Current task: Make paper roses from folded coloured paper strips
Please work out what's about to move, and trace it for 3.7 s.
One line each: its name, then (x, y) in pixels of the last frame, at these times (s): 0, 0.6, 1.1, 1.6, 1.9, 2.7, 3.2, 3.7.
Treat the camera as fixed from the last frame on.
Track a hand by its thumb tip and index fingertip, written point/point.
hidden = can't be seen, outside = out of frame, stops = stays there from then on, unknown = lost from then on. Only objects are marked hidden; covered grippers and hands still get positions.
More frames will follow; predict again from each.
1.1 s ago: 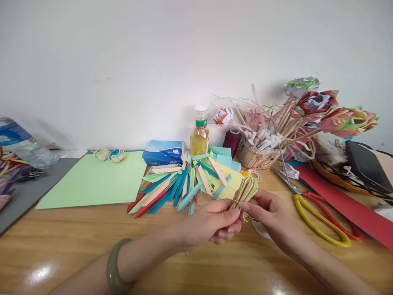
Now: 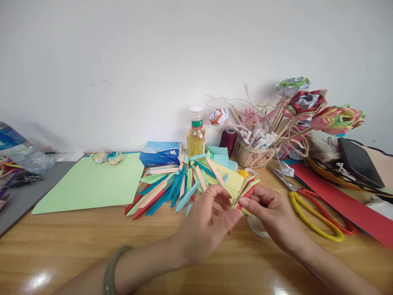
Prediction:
tied bundle of folded red, yellow and green paper strips: (238, 202) (227, 199) (225, 199) (221, 198) (220, 197) (221, 195) (224, 198) (224, 204)
left hand: (238, 205)/(233, 203) (219, 191)/(221, 196) (219, 190)/(219, 195) (214, 185)/(212, 192) (212, 184)/(211, 190) (212, 183)/(211, 188) (218, 183)/(215, 194) (219, 186)/(212, 198)
right hand: (237, 198)/(243, 208) (229, 205)/(233, 209) (226, 204)/(223, 213) (229, 210)/(217, 209) (227, 210)/(213, 208) (230, 206)/(224, 214) (229, 204)/(228, 217) (231, 206)/(231, 217)

